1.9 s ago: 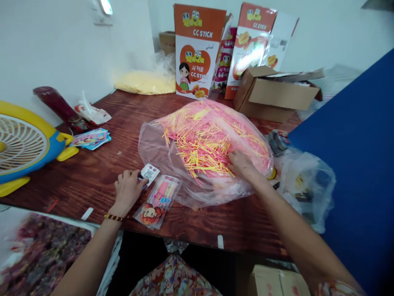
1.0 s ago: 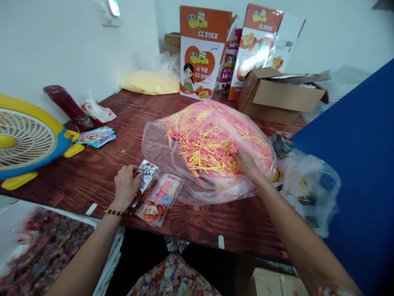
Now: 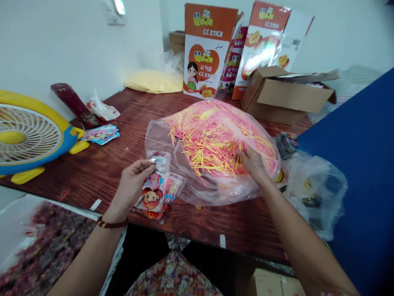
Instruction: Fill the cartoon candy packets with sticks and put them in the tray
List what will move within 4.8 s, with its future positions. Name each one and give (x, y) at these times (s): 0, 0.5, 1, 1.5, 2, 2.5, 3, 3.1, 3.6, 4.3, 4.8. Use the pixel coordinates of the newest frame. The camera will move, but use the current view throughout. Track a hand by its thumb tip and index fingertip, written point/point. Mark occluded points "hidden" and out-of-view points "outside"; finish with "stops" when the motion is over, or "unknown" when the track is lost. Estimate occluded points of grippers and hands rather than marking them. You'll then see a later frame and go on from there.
cartoon candy packet: (154, 187) (160, 187) (160, 192) (167, 195) (175, 204) (144, 181) (165, 199) (166, 202) (172, 207) (176, 199) (179, 191)
bunch of pink and yellow sticks: (241, 150) (222, 166) (206, 182) (206, 182) (197, 174) (206, 172) (187, 169) (188, 171) (207, 165) (194, 171) (185, 177)
left hand: (157, 167)/(153, 165) (161, 172)/(157, 169) (162, 176)/(159, 173) (170, 180)/(168, 179) (183, 186)/(183, 192) (148, 161)/(151, 161) (178, 181)/(174, 184) (180, 185)/(175, 190) (181, 190)/(178, 199) (185, 183)/(186, 185) (181, 176)/(184, 175)
right hand: (236, 151)/(241, 156) (218, 166)/(217, 163) (204, 183)/(202, 183) (200, 182)/(198, 181) (192, 178)/(196, 184) (202, 175)/(200, 175) (185, 172)/(184, 175) (185, 175)/(187, 180) (203, 159)/(201, 161) (192, 167)/(187, 167) (195, 177)/(191, 169)

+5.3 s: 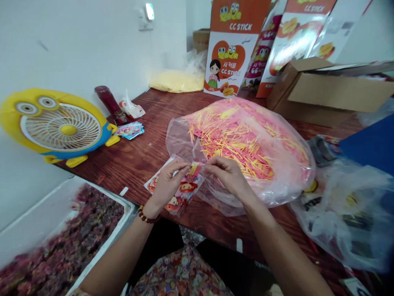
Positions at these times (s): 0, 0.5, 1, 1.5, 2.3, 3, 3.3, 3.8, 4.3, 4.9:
cartoon candy packet: (188, 182) (186, 189) (195, 186) (185, 190) (185, 190) (185, 190) (185, 190) (185, 190) (185, 190) hidden
cartoon candy packet: (158, 178) (158, 178) (158, 178) (158, 178) (173, 173) (171, 173) (166, 170) (166, 170) (193, 192) (200, 197)
bunch of pink and yellow sticks: (193, 171) (189, 183) (191, 180) (187, 182) (187, 182) (187, 182) (187, 182) (187, 182) hidden hidden
bunch of pink and yellow sticks: hidden hidden hidden hidden hidden hidden (257, 158) (215, 179) (234, 171) (256, 173)
left hand: (189, 168)/(193, 170) (181, 179)/(179, 170) (186, 179)/(186, 171) (166, 168)/(160, 161) (163, 167)/(161, 165) (159, 165)/(160, 165) (157, 161)/(156, 161) (154, 158)/(151, 158) (180, 176)/(178, 177) (185, 180)/(182, 181)
right hand: (206, 168)/(206, 173) (216, 168)/(214, 172) (269, 160)/(266, 160) (265, 160)/(263, 160) (262, 164)/(261, 165) (264, 171)/(260, 171) (250, 159)/(248, 158) (212, 182)/(211, 182) (233, 171)/(230, 175) (257, 176)/(255, 175)

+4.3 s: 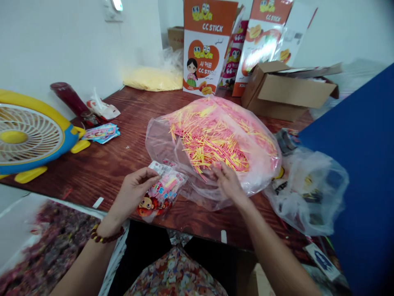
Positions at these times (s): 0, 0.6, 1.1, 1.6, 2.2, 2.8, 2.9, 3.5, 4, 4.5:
cartoon candy packet: (154, 196) (161, 198) (160, 199) (163, 197) (167, 201) (171, 199) (170, 199) (169, 195) (171, 182) (162, 184)
bunch of pink and yellow sticks: (215, 167) (236, 166) (242, 163) (202, 180) (186, 171) (206, 160) (203, 160) (180, 179) (176, 172) (166, 176)
left hand: (161, 178)/(159, 179) (167, 181)/(164, 183) (167, 182)/(165, 183) (165, 180)/(162, 182) (178, 184)/(175, 190) (178, 187)/(182, 192) (179, 187)/(182, 191) (178, 177)/(182, 178) (172, 170)/(176, 172) (164, 169)/(169, 170)
right hand: (214, 166)/(212, 170) (237, 169)/(235, 169) (240, 164)/(237, 167) (198, 184)/(197, 185) (189, 174)/(190, 179) (205, 152)/(202, 153) (201, 153)/(197, 155) (185, 168)/(178, 154) (186, 168)/(186, 171) (180, 163)/(181, 166)

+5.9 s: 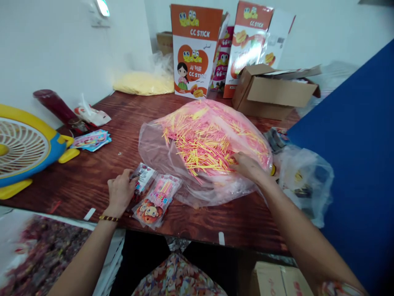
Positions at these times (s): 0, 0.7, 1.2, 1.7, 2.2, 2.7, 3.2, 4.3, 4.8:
cartoon candy packet: (141, 181) (139, 183) (133, 186) (121, 184) (121, 182) (132, 187) (130, 189) (138, 197) (157, 205)
bunch of pink and yellow sticks: hidden hidden (230, 150) (217, 157) (198, 179) (197, 178) (230, 162) (182, 161) (183, 164)
left hand: (137, 176)/(133, 173) (133, 175)/(132, 176) (128, 174)/(130, 174) (117, 169)/(117, 169) (115, 169)/(112, 167) (131, 171)/(132, 170) (129, 173)/(131, 173) (152, 173)/(149, 177) (168, 185)/(169, 193)
right hand: (232, 165)/(231, 163) (229, 161)/(228, 161) (228, 152)/(233, 156) (213, 161)/(211, 158) (195, 180)/(194, 180) (193, 177)/(191, 178) (229, 165)/(227, 168) (178, 165)/(178, 168) (180, 167)/(186, 173)

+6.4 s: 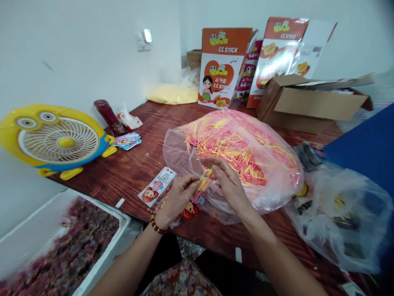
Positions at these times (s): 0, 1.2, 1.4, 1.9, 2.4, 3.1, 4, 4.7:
cartoon candy packet: (195, 197) (178, 200) stops
bunch of pink and yellow sticks: (205, 178) (185, 187) stops
bunch of pink and yellow sticks: hidden hidden hidden hidden hidden (252, 174) (237, 172) (211, 190)
left hand: (201, 181)/(203, 184) (177, 186)/(179, 181) (177, 189)/(178, 181) (176, 187)/(176, 180) (164, 182)/(163, 175) (155, 177)/(151, 172) (159, 176)/(153, 175) (154, 173)/(154, 175)
right hand: (209, 168)/(201, 163) (192, 184)/(194, 191) (215, 175)/(215, 181) (260, 183)/(258, 179) (260, 176)/(260, 176) (252, 173)/(250, 174) (232, 172)/(230, 170) (207, 191)/(206, 191)

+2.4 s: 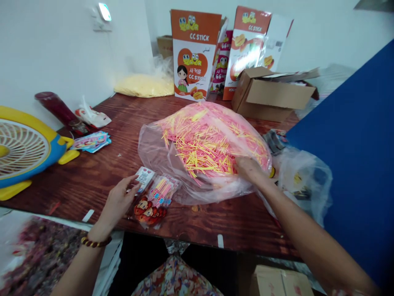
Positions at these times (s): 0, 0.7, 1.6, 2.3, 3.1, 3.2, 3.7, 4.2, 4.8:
cartoon candy packet: (141, 181) (141, 181) (132, 189) (131, 191) (116, 186) (113, 187) (112, 197) (115, 203) (147, 214)
bunch of pink and yellow sticks: hidden (230, 164) (214, 164) (191, 185) (203, 176) (212, 166) (211, 155) (205, 151) (183, 165)
left hand: (140, 184)/(139, 177) (130, 179)/(126, 174) (136, 177)/(129, 177) (129, 175)/(129, 177) (122, 166)/(118, 168) (120, 165)/(116, 167) (130, 170)/(125, 171) (139, 174)/(134, 175) (167, 185)/(165, 190)
right hand: (236, 165)/(236, 164) (230, 163)/(228, 164) (209, 165)/(208, 163) (188, 186)/(186, 187) (199, 178)/(201, 179) (207, 169)/(210, 173) (211, 158)/(211, 160) (203, 151)/(206, 155) (177, 170)/(180, 175)

